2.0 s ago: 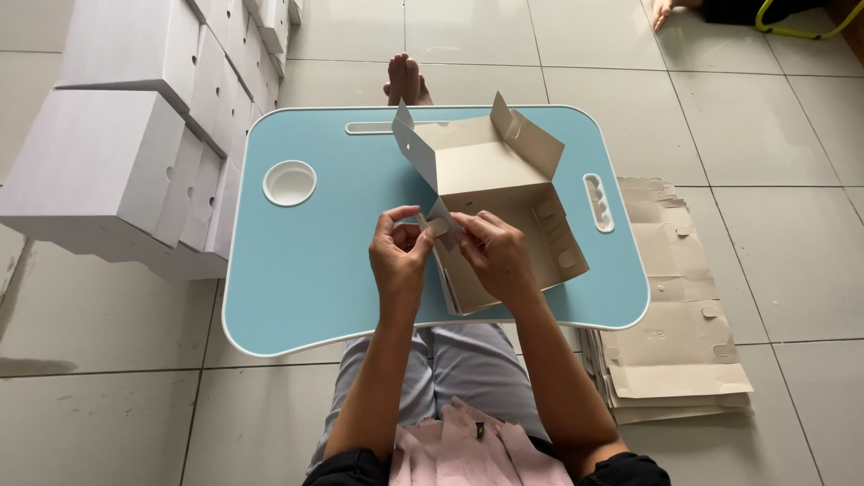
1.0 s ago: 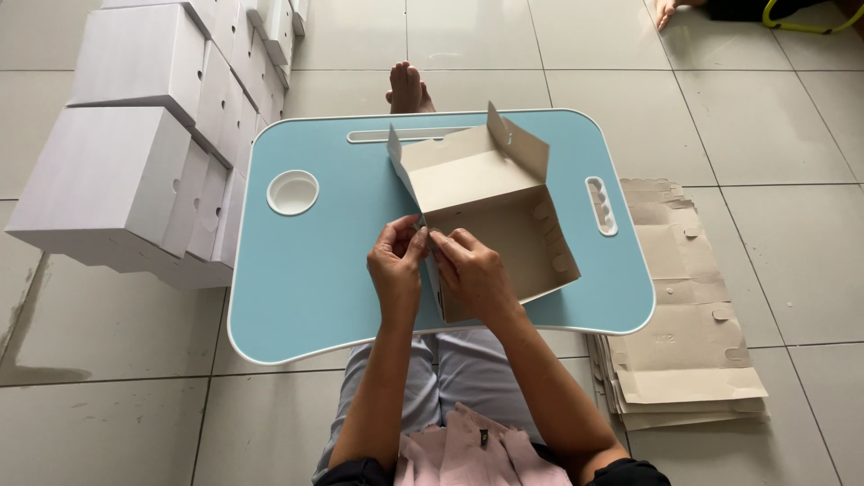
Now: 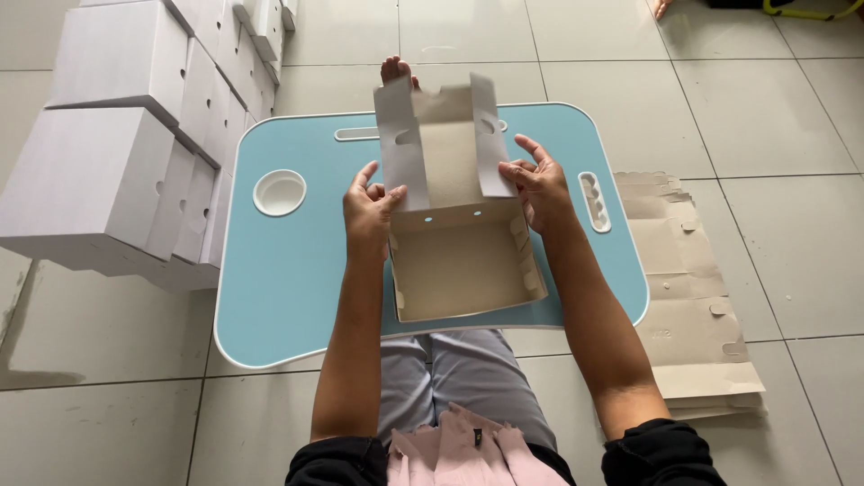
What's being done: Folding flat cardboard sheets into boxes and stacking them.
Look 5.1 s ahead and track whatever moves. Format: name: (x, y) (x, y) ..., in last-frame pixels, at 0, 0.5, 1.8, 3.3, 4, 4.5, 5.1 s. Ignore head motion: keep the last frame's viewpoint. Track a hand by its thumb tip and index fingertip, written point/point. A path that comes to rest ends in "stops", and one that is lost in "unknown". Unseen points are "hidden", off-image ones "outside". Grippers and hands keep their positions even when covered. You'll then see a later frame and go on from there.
white cardboard box with hinged lid: (456, 209) (458, 197) (435, 192) (413, 188) (408, 189) (435, 191) (481, 212)
left hand: (405, 189)/(371, 163) (400, 188)/(397, 192) (483, 183)/(495, 171) (494, 192)/(496, 182) (491, 193)/(496, 189) (436, 207)/(453, 189) (456, 224)/(416, 217)
right hand: (506, 164)/(520, 139) (493, 186)/(546, 123) (520, 206)/(522, 169) (507, 186)/(501, 182) (508, 192)/(513, 187) (506, 192)/(532, 178) (473, 256)/(486, 214)

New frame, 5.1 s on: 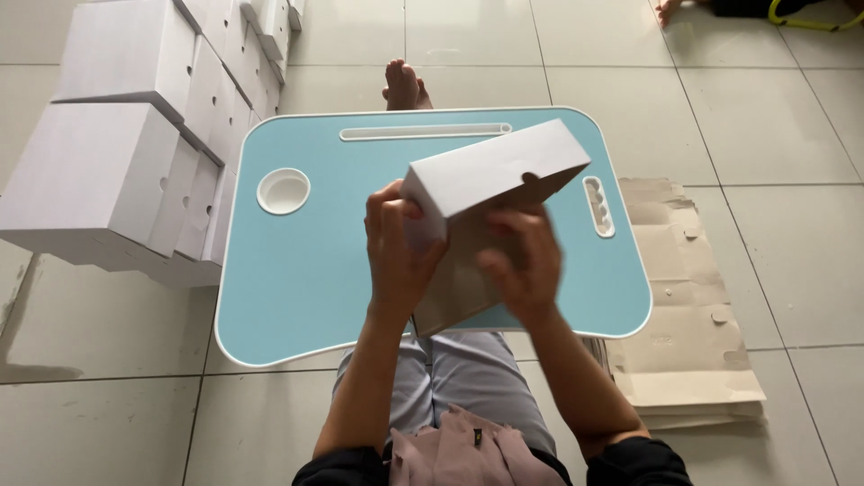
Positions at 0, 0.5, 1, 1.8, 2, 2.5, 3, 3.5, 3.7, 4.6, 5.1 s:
white cardboard box with hinged lid: (483, 216) (487, 230) (486, 222) (496, 226) (496, 223) (508, 226) (490, 225) (475, 216) (470, 208) (468, 238) (464, 243)
left hand: (459, 228)/(418, 220) (447, 261)/(455, 256) (430, 242)/(419, 237) (446, 236)/(440, 232) (448, 237)/(440, 232) (449, 245)/(445, 243) (424, 216)/(391, 164) (389, 218)/(392, 179) (384, 205)/(389, 181) (369, 236)/(396, 199) (381, 253)/(372, 200)
right hand: (475, 260)/(488, 218) (500, 212)/(496, 220) (458, 236)/(456, 241) (466, 252)/(461, 246) (460, 247)/(460, 243) (454, 240)/(455, 224) (586, 220)/(591, 213) (530, 212)/(532, 201) (533, 193)/(525, 196) (536, 213)/(515, 182) (563, 238)/(571, 182)

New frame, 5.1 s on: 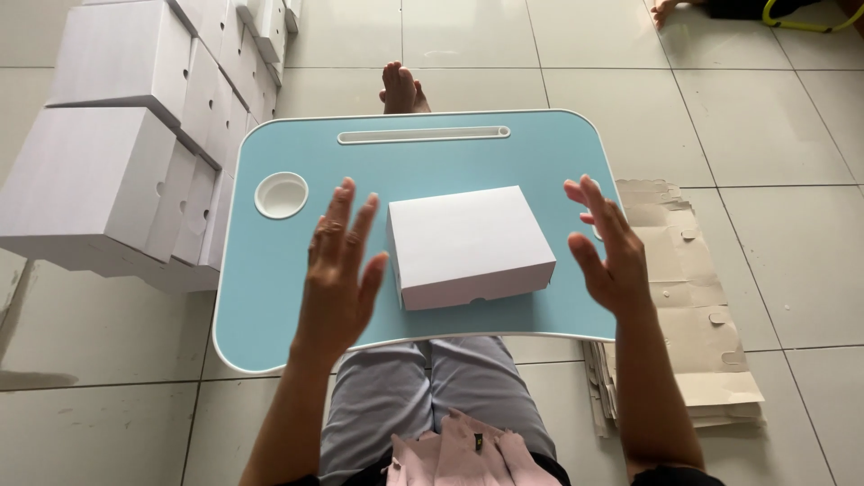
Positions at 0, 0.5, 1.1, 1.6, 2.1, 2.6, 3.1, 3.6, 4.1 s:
white cardboard box with hinged lid: (470, 246) (459, 244) (366, 258) outside (7, 161) (39, 149) stops
flat die-cut cardboard sheet: (678, 294) (678, 294) (678, 294) (678, 294) (678, 294) (678, 294) (678, 294) (678, 294) (662, 277)
left hand: (385, 256)/(376, 202) (432, 281)/(428, 244) (357, 298)/(309, 266) (90, 263)/(2, 253) (93, 224)/(14, 204) (343, 196)/(323, 173) (444, 178)/(425, 149) stops
right hand: (569, 239)/(578, 182) (504, 281)/(511, 236) (431, 268)/(421, 229) (125, 147)/(135, 105) (138, 116)/(129, 83) (342, 171)/(350, 137) (493, 168)/(507, 146) (589, 290)/(599, 269) (593, 311)/(602, 290)

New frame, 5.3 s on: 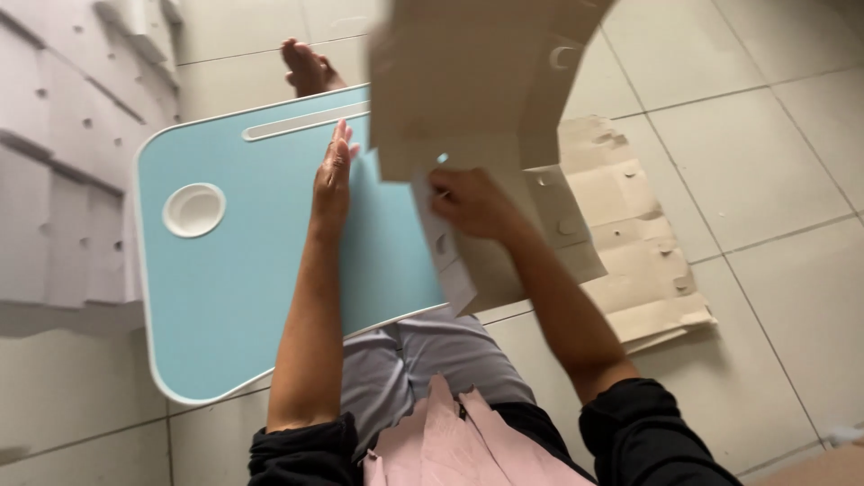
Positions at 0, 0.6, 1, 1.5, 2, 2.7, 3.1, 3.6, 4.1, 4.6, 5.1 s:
flat die-cut cardboard sheet: (479, 142) (355, 211) (348, 214) (346, 204) (348, 197) (363, 192) (361, 198) (360, 264) (392, 199) (382, 189) (386, 181)
left hand: (342, 143)/(342, 118) (386, 327)/(371, 285) (352, 342)/(334, 312) (332, 292)/(300, 259) (414, 311)/(397, 276) (403, 320)/(386, 270) (336, 324)/(341, 282) (319, 336)/(311, 318) (376, 200)/(367, 151) (424, 223)/(416, 182) (422, 210)/(406, 172)
right hand: (435, 204)/(434, 196) (478, 304)/(469, 247) (474, 306)/(460, 276) (478, 244)/(473, 236) (378, 332)/(378, 269) (408, 329)/(410, 262) (477, 309)/(481, 240) (526, 275)/(520, 268) (478, 157)/(487, 146) (407, 140)/(402, 119) (392, 103)/(404, 94)

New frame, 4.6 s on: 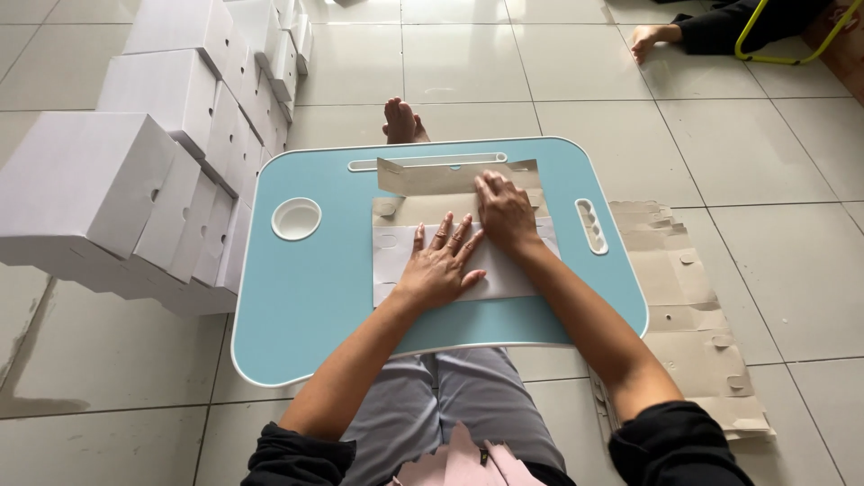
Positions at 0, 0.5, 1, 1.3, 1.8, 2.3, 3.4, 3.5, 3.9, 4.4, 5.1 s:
left hand: (483, 272)/(481, 234) (482, 260)/(473, 224) (410, 216)/(397, 196) (389, 209)/(379, 201) (450, 229)/(446, 203) (454, 228)/(445, 201) (418, 250)/(401, 220) (417, 263)/(400, 232) (425, 327)/(410, 298) (490, 228)/(484, 202) (487, 223)/(481, 196)
right hand: (477, 196)/(476, 178) (470, 163)/(480, 157) (477, 175)/(489, 178) (467, 200)/(482, 206) (448, 212)/(451, 199) (491, 218)/(509, 193) (493, 215)/(510, 191) (493, 215)/(510, 192) (493, 217)/(510, 193) (495, 216)/(509, 193) (507, 236)/(510, 219)

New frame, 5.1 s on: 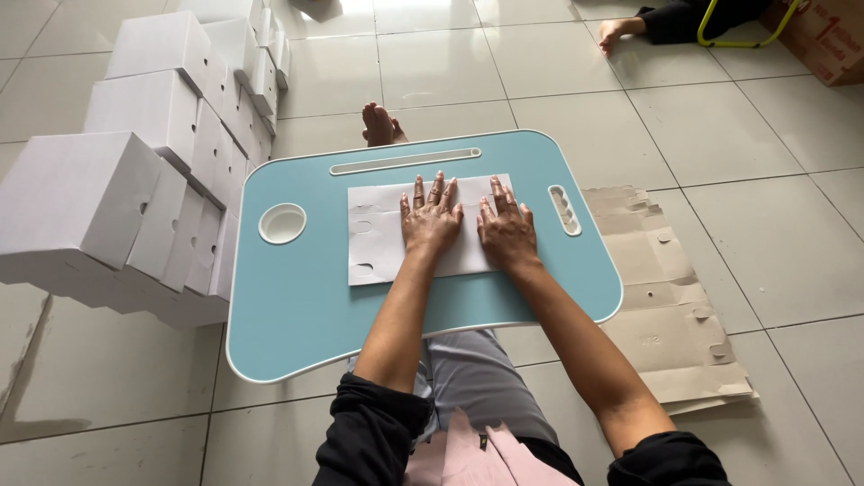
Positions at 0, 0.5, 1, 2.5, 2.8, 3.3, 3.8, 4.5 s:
left hand: (459, 206)/(453, 182) (458, 206)/(453, 182) (460, 203)/(453, 179) (410, 204)/(399, 181) (412, 203)/(401, 178) (412, 200)/(397, 176) (406, 204)/(389, 181) (397, 229)/(391, 219)
right hand: (479, 217)/(482, 201) (494, 276)/(495, 258) (472, 190)/(472, 173) (464, 186)/(467, 167) (429, 209)/(427, 189) (468, 188)/(481, 169) (451, 192)/(465, 194) (463, 224)/(483, 220)

